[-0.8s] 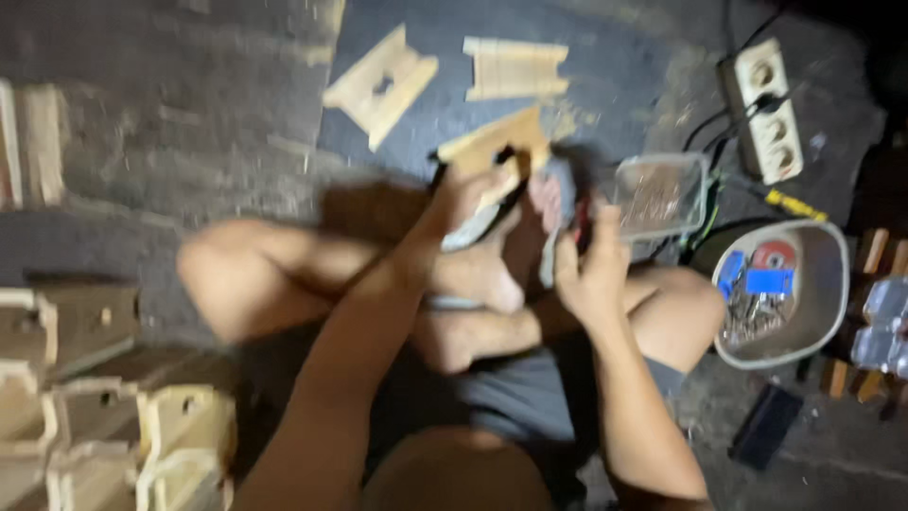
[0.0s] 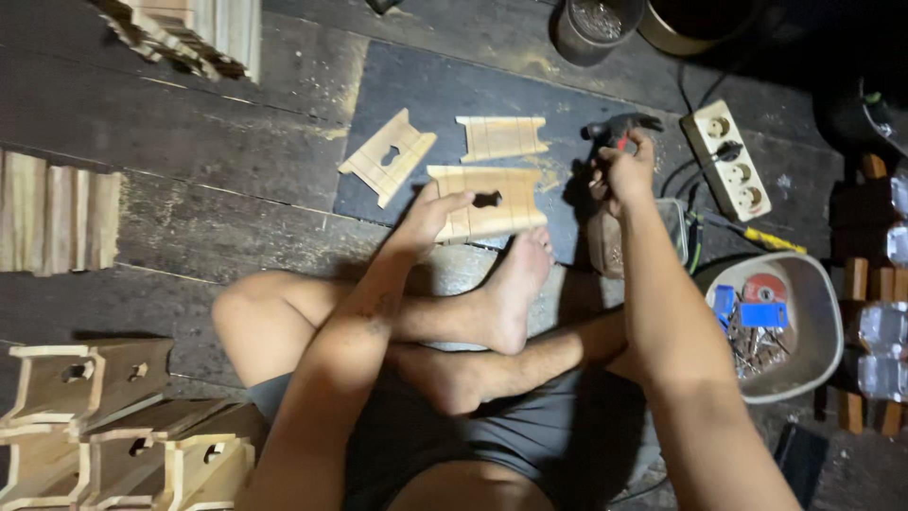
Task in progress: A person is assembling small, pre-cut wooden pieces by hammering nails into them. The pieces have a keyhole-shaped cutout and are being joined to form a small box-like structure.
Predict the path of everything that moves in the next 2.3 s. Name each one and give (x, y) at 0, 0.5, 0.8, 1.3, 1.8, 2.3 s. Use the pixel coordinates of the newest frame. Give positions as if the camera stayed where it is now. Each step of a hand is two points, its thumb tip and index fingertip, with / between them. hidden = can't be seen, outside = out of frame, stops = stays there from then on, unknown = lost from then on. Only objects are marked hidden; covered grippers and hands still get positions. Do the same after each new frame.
claw hammer with red and black handle: (619, 146) (599, 160) stops
partly assembled wooden box with keyhole cutout: (487, 200) (490, 231) (453, 198) (439, 200) (411, 194) (458, 179)
plain notched wooden panel: (502, 136) (502, 136) (502, 136) (502, 136) (501, 159) (497, 198)
left hand: (477, 194)/(460, 186) (481, 197)/(457, 149) (479, 249)/(447, 198) (448, 259)/(420, 192) (436, 238)/(398, 175) (483, 224)/(463, 147)
right hand: (600, 153)/(625, 132) (496, 252)/(510, 228) (456, 288)/(464, 225) (519, 151)/(531, 112) (496, 162)/(514, 127) (494, 220)/(513, 206)

